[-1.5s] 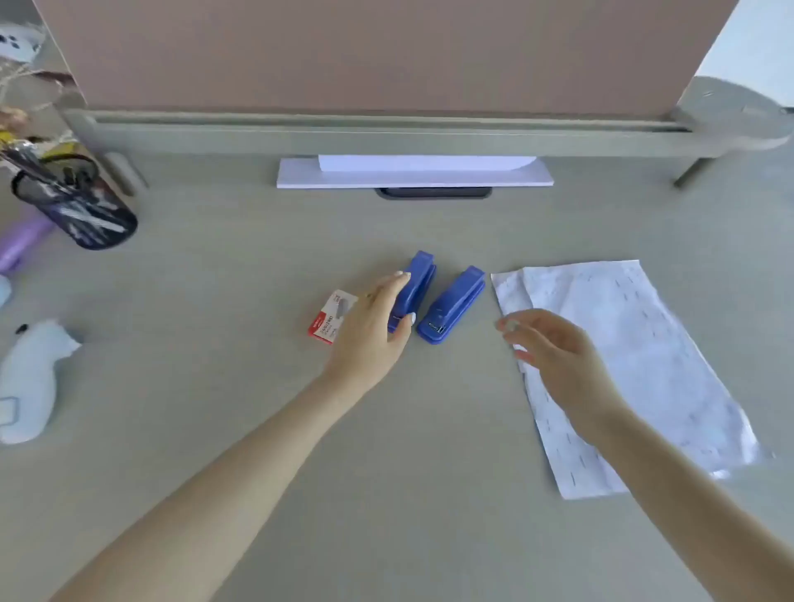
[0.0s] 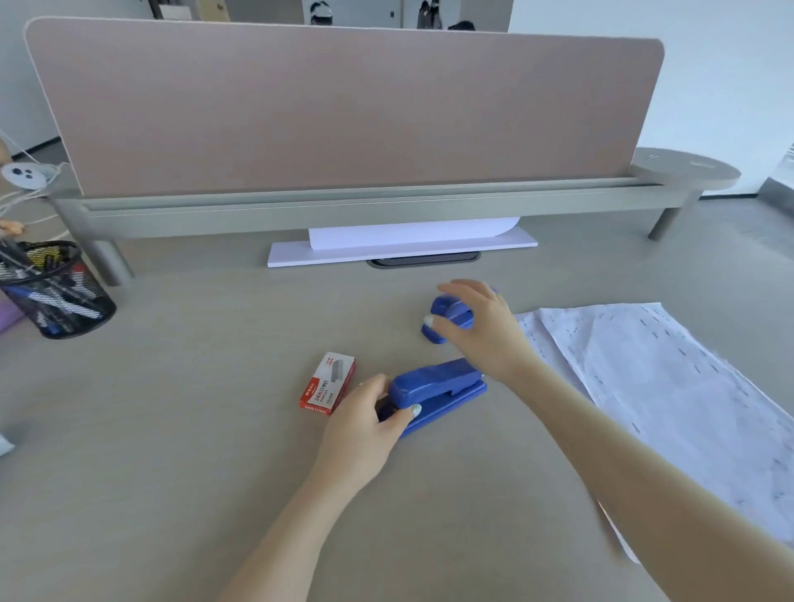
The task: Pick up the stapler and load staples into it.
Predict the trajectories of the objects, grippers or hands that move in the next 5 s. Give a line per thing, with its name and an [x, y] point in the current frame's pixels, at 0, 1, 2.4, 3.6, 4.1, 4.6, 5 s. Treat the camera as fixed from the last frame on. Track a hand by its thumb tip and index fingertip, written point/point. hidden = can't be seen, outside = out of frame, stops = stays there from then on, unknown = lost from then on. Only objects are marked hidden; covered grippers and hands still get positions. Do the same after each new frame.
blue stapler: [433, 392] [448, 398] [435, 408] stops
red and white staple box: [328, 382] [328, 382] [368, 368] [395, 395] [391, 391] [397, 398] [379, 386]
left hand: [414, 406]/[405, 407] [412, 402]/[421, 396] [374, 381]/[365, 332] [403, 408]/[409, 370] [401, 407]/[406, 367] [403, 413]/[410, 368] [391, 395]/[386, 349]
right hand: [428, 318]/[433, 291] [474, 321]/[468, 338] [485, 347]/[477, 330] [447, 383]/[424, 367] [451, 389]/[411, 366] [436, 396]/[415, 379] [427, 386]/[440, 391]

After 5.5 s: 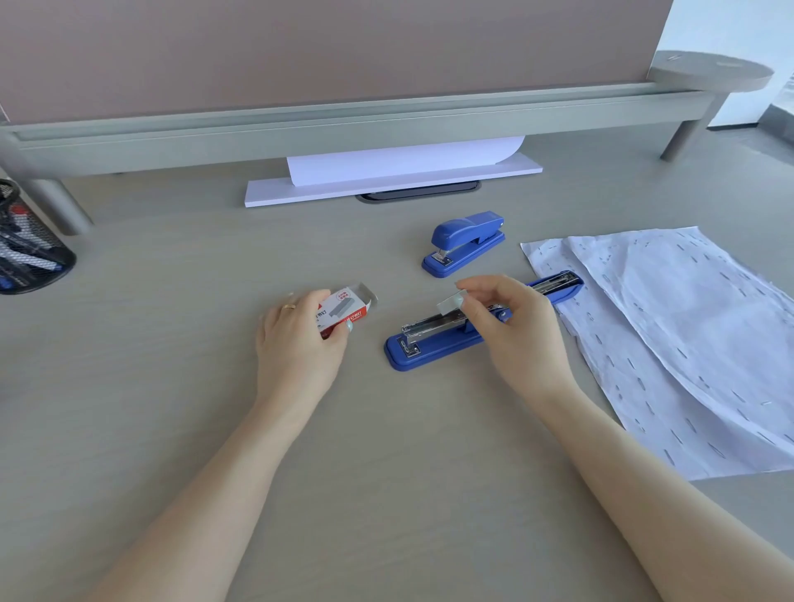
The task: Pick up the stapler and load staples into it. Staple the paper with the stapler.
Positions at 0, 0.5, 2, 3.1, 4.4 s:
blue stapler: [440, 339] [441, 341] [450, 334] [423, 334] [507, 360]
white paper sheet with staples: [685, 338] [685, 338] [685, 338] [685, 338] [743, 315]
strip of staples: [450, 303] [425, 323] [432, 323] hidden hidden
left hand: [339, 319]/[326, 292] [410, 338]/[402, 324] [412, 340]/[420, 333] [401, 338]/[395, 287] [510, 404]/[528, 317]
right hand: [460, 294]/[454, 288] [440, 300]/[433, 302] [571, 282]/[576, 317] [419, 326]/[410, 297] [633, 327]/[626, 319]

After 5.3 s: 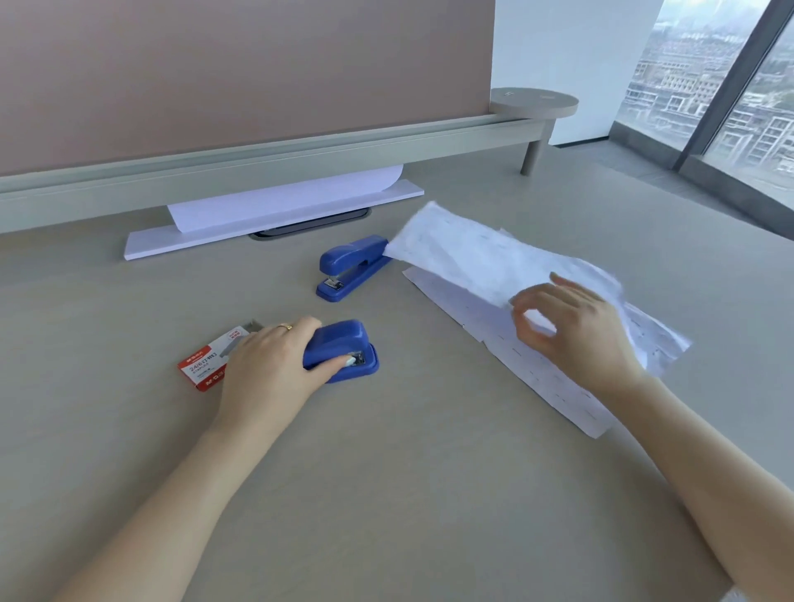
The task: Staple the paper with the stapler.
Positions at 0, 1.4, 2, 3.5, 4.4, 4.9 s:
blue stapler: [325, 355] [294, 349] [299, 352] [316, 340] stops
white paper sheet with staples: [509, 273] [455, 325] [445, 321] [427, 289] [440, 309] [452, 308]
left hand: [343, 355]/[310, 349] [327, 344]/[297, 341] [305, 271]/[300, 303] [319, 300]/[331, 300] [309, 285]/[325, 283] [324, 260]/[330, 268]
right hand: [525, 310]/[521, 315] [410, 367]/[386, 364] [401, 374]/[380, 374] [408, 315]/[382, 303] [396, 323]/[348, 329] [397, 329]/[344, 326]

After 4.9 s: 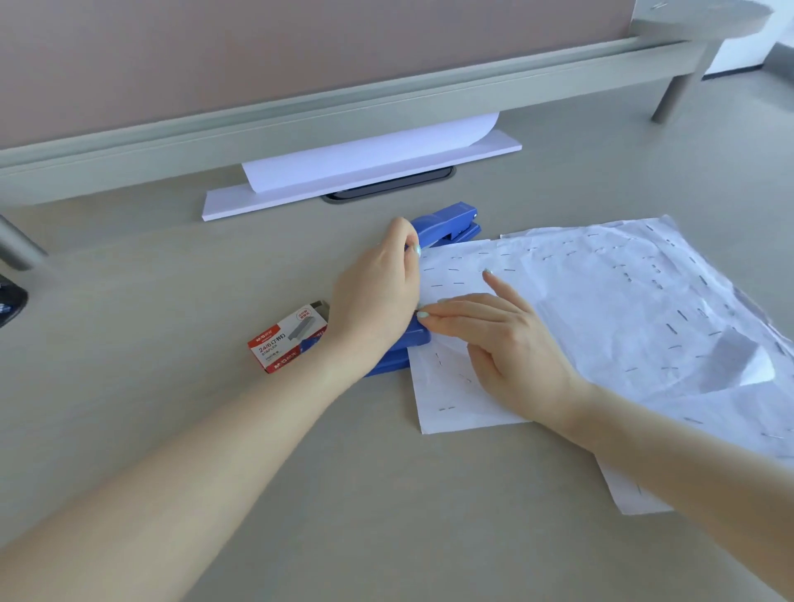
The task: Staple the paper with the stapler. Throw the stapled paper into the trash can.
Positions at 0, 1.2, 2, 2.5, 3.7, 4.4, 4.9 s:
blue stapler: [388, 349] [363, 348] [385, 371] stops
white paper sheet with staples: [577, 325] [582, 298] [532, 314] [536, 320] [762, 241] outside outside
left hand: [404, 240]/[410, 248] [371, 344]/[369, 300] [493, 250]/[462, 250] [481, 264]/[478, 279] outside outside outside
right hand: [485, 329]/[422, 317] [508, 365]/[487, 385] [620, 294]/[605, 303] [633, 307]/[620, 311] outside outside outside

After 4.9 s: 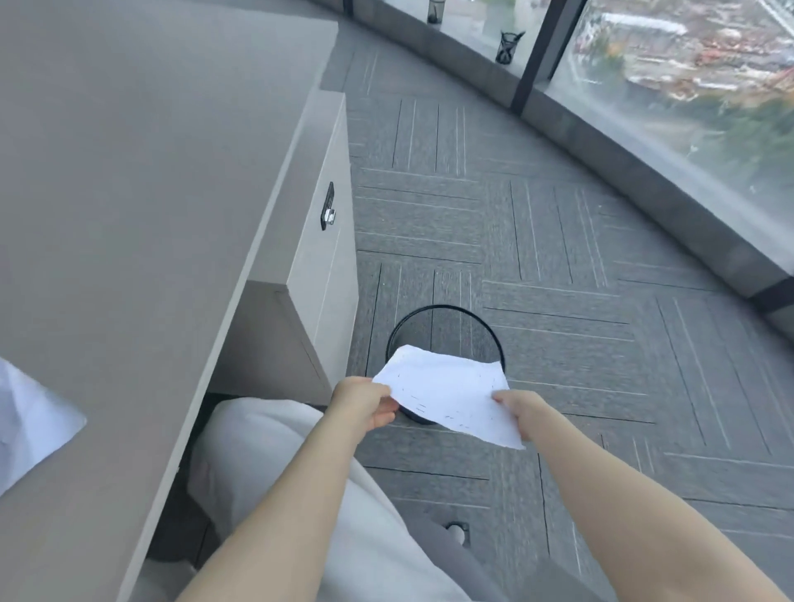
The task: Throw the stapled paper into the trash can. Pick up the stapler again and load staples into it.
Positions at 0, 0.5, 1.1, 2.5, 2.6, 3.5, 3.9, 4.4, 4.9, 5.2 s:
white paper sheet with staples: [449, 392] [430, 387] [430, 387] hidden hidden hidden hidden hidden hidden hidden
left hand: [389, 395]/[383, 389] [377, 324]/[383, 312] outside unknown
right hand: [488, 396]/[493, 408] [470, 328]/[465, 324] outside unknown

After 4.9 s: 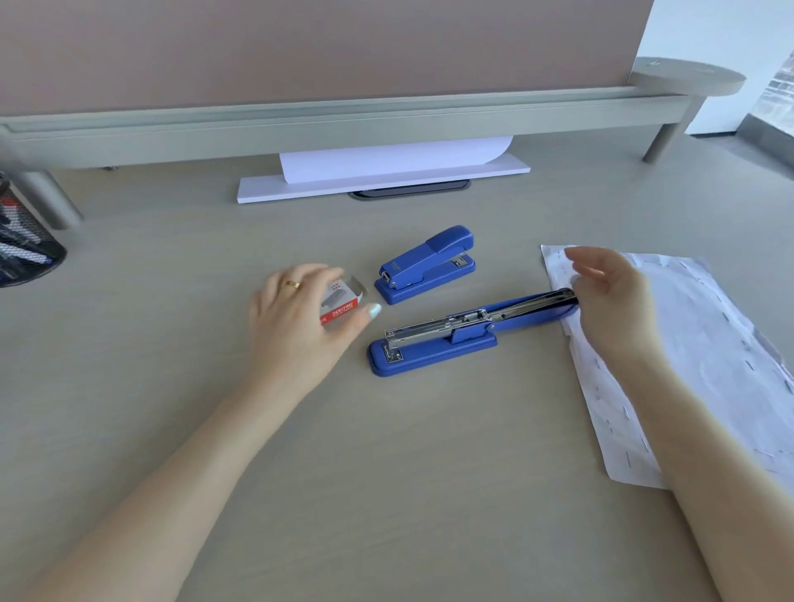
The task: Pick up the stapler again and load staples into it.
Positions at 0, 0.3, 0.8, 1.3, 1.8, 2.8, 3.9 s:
red and white staple box: [337, 299] [329, 283] [406, 317] [405, 315] [404, 318] [342, 306] [342, 306]
strip of staples: hidden hidden hidden hidden [453, 302] [413, 326] [414, 333]
left hand: [371, 303]/[341, 275] [336, 300]/[323, 269] [413, 343]/[406, 293] [411, 348]/[413, 299] [406, 345]/[406, 296] [406, 347]/[394, 333] [400, 343]/[416, 336]
right hand: [587, 280]/[564, 249] [506, 283]/[474, 256] [467, 301]/[448, 291] [449, 307]/[423, 289] [451, 307]/[466, 306] [426, 305]/[421, 314] [427, 317]/[421, 334]

